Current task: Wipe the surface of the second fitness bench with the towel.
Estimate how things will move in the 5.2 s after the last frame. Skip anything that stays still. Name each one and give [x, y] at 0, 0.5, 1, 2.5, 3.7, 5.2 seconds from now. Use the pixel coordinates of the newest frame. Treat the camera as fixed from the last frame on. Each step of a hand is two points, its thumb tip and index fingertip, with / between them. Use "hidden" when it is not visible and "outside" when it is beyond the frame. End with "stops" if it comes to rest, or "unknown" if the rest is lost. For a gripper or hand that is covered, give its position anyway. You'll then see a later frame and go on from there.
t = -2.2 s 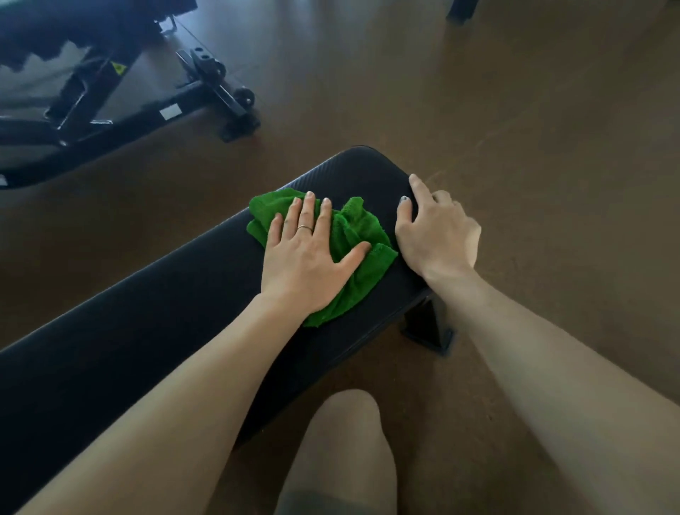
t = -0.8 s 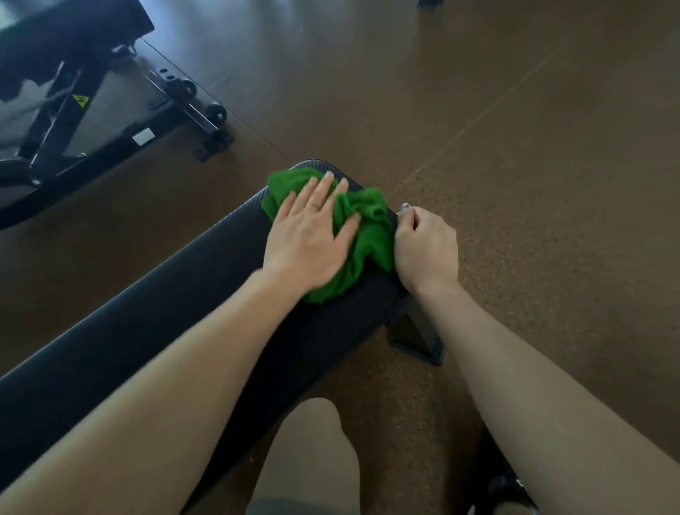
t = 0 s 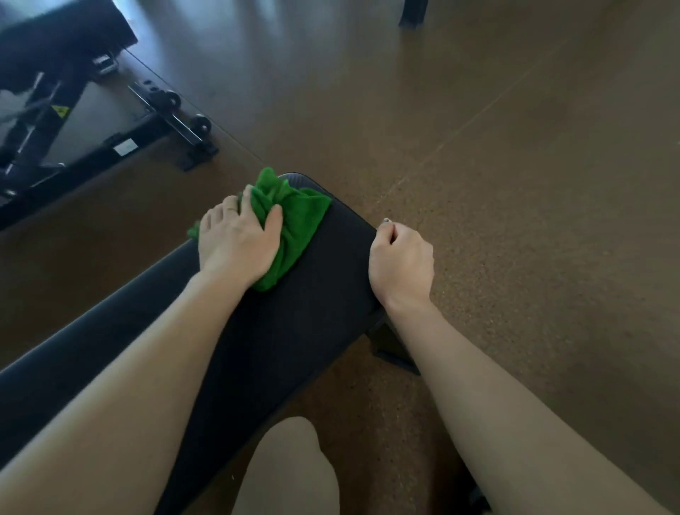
green towel: [268, 224] [309, 203] [380, 265] [333, 255] [258, 324] [251, 238]
left hand: [275, 205]/[245, 192] [327, 182]/[304, 168] [417, 275]/[407, 250] [359, 245]/[351, 204] [272, 304]/[255, 260] [259, 217]/[233, 196]
right hand: [391, 220]/[378, 252] [395, 214]/[379, 247] [429, 220]/[394, 238] [397, 203]/[369, 224] [377, 209]/[368, 252] [374, 209]/[366, 243]

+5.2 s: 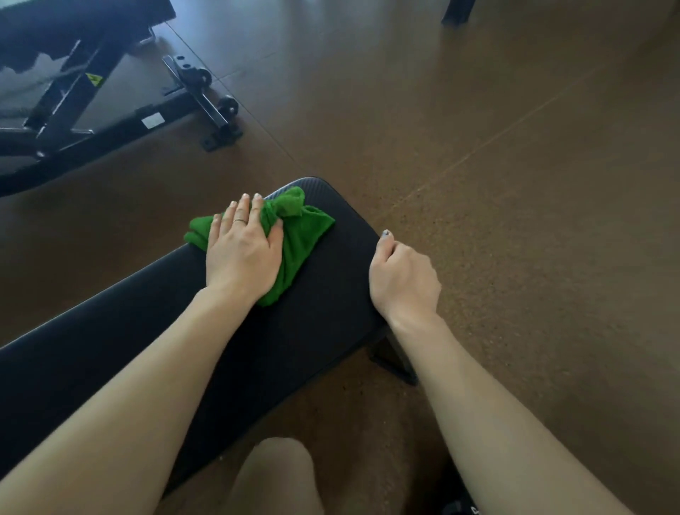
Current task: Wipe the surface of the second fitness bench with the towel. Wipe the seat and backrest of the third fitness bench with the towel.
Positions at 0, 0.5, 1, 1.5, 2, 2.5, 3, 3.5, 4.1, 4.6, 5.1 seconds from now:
green towel: [268, 237] [424, 147] hidden outside outside outside outside outside outside outside outside
left hand: [278, 218]/[255, 193] [386, 63]/[421, 131] unknown
right hand: [392, 226]/[380, 256] [461, 47]/[446, 100] unknown

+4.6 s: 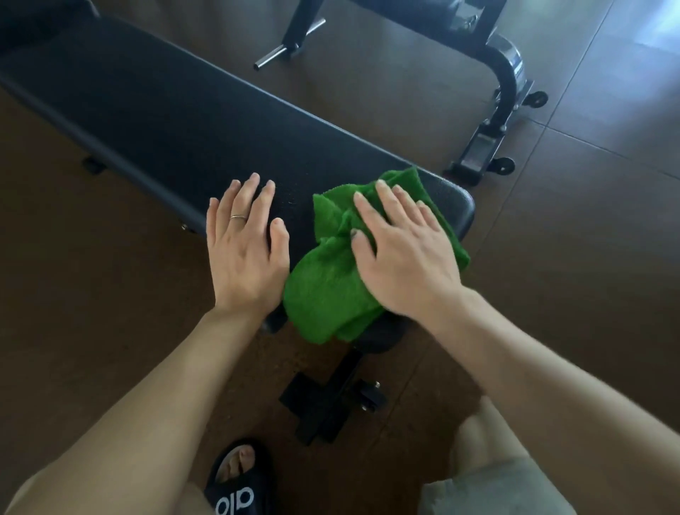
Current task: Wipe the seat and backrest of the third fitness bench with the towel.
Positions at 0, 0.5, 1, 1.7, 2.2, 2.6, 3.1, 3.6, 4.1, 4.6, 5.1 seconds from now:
green towel: [367, 255] [378, 275] [367, 299] [377, 249] [340, 258] [350, 262] [334, 180] [296, 199] [275, 194] [261, 146] [378, 190]
left hand: [272, 217]/[264, 182] [269, 223]/[266, 188] [261, 227]/[274, 197] [259, 228]/[273, 196] [256, 227]/[272, 198] [257, 229]/[272, 200] [239, 205]/[253, 179] [208, 133]/[202, 159] [188, 125]/[192, 158] [188, 124]/[190, 161] [196, 130]/[191, 165]
right hand: [358, 226]/[366, 184] [380, 256]/[397, 215] [374, 282]/[411, 243] [379, 222]/[392, 185] [319, 235]/[320, 195] [309, 252]/[331, 205] [306, 160]/[325, 135] [271, 166]/[299, 141] [256, 159]/[279, 133] [240, 119]/[256, 100] [377, 152]/[411, 159]

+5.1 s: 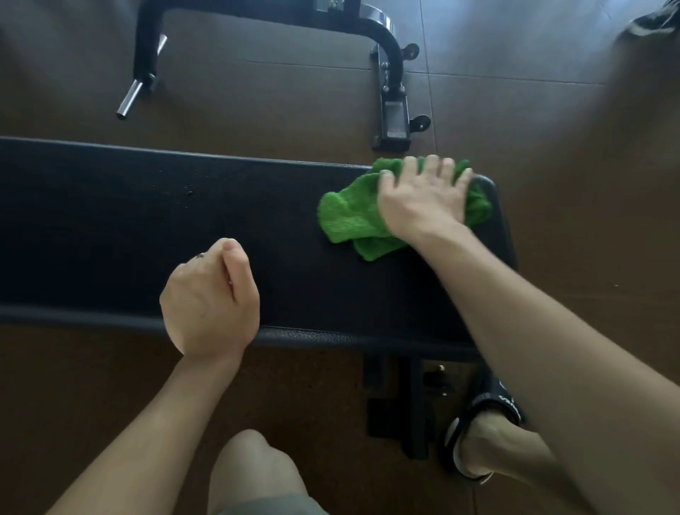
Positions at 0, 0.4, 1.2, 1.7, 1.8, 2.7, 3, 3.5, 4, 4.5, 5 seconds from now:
green towel: [398, 207] [349, 225] [409, 313] [414, 226] [409, 205] [289, 230] [307, 238] [173, 273] [181, 279] [191, 275] [157, 275]
left hand: [218, 244]/[232, 283] [217, 249]/[230, 283] [218, 245]/[234, 288] [222, 259]/[232, 297] [222, 258]/[234, 294] [228, 250]/[236, 287] [37, 210]/[48, 252] [30, 219]/[45, 255] [34, 214]/[43, 263] [36, 214]/[46, 262] [37, 215]/[55, 254]
right hand: [389, 174]/[411, 165] [336, 200]/[350, 165] [372, 300]/[393, 259] [405, 202]/[408, 170] [401, 176]/[408, 163] [253, 215]/[250, 176] [274, 215]/[284, 174] [140, 246]/[169, 203] [147, 248]/[191, 208] [157, 250]/[201, 208] [116, 271]/[143, 225]

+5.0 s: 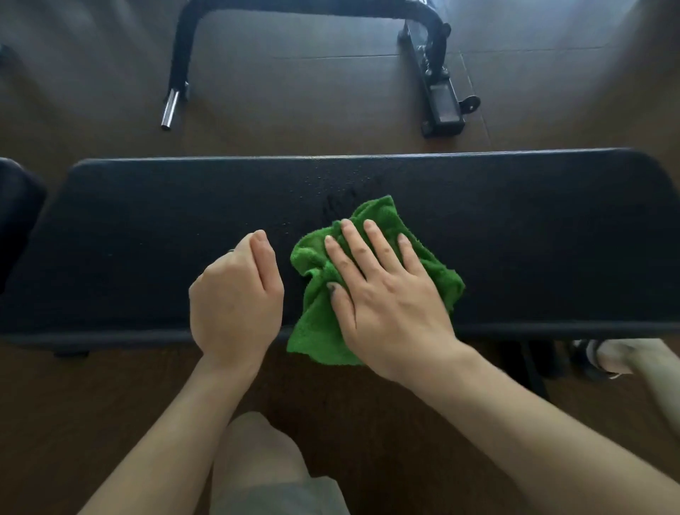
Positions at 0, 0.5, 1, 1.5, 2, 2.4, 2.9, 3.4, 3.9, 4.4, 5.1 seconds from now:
green towel: [367, 282] [314, 247] [478, 184] [427, 200] [374, 280] [353, 299] [333, 299] [307, 293] [195, 232] [160, 261] [106, 300]
left hand: [250, 234]/[263, 272] [244, 235]/[260, 262] [247, 235]/[263, 277] [246, 236]/[263, 280] [207, 236]/[220, 279] [164, 254]/[175, 228] [160, 264]/[176, 232] [151, 259]/[176, 225] [20, 256]/[15, 230] [4, 285]/[23, 261] outside/[39, 294]
right hand: [334, 282]/[334, 234] [271, 240]/[272, 200] [474, 145]/[483, 158] [408, 171]/[416, 140] [352, 263]/[354, 215] [291, 315]/[319, 251] [308, 351]/[291, 262] [291, 350]/[255, 270] [145, 237]/[139, 195] [110, 270]/[84, 237] [50, 326]/[13, 291]

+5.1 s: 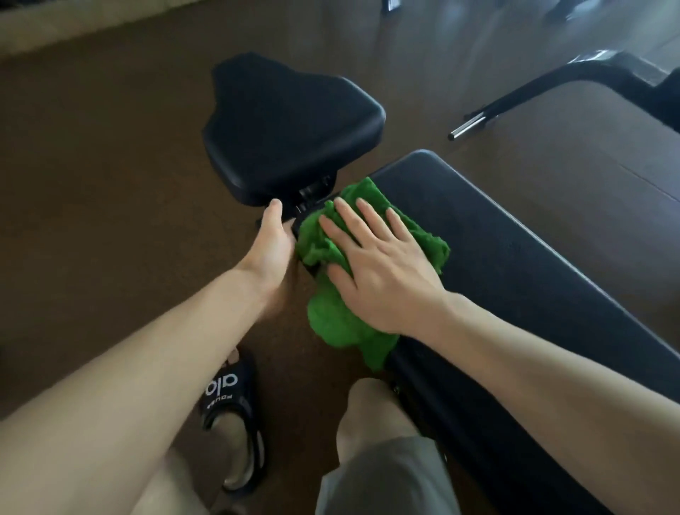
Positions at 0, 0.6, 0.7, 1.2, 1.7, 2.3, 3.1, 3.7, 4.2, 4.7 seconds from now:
green towel: [367, 271] [364, 274] [351, 261] [369, 251] [476, 303] [526, 310] [479, 351] [376, 276] [332, 225] [282, 119]
left hand: [286, 204]/[325, 216] [283, 196]/[335, 214] [275, 194]/[328, 211] [287, 194]/[328, 210] [292, 209]/[302, 209] [318, 200]/[318, 214] [307, 203]/[303, 214] [272, 176]/[285, 176] [243, 133]/[244, 128] [237, 127]/[244, 126]
right hand: [329, 259]/[328, 212] [324, 277]/[300, 239] [316, 252]/[296, 222] [340, 231]/[331, 193] [455, 275]/[463, 229] [515, 278]/[517, 237] [445, 326]/[445, 268] [333, 264]/[363, 224] [313, 185]/[325, 181] [275, 88]/[288, 100]

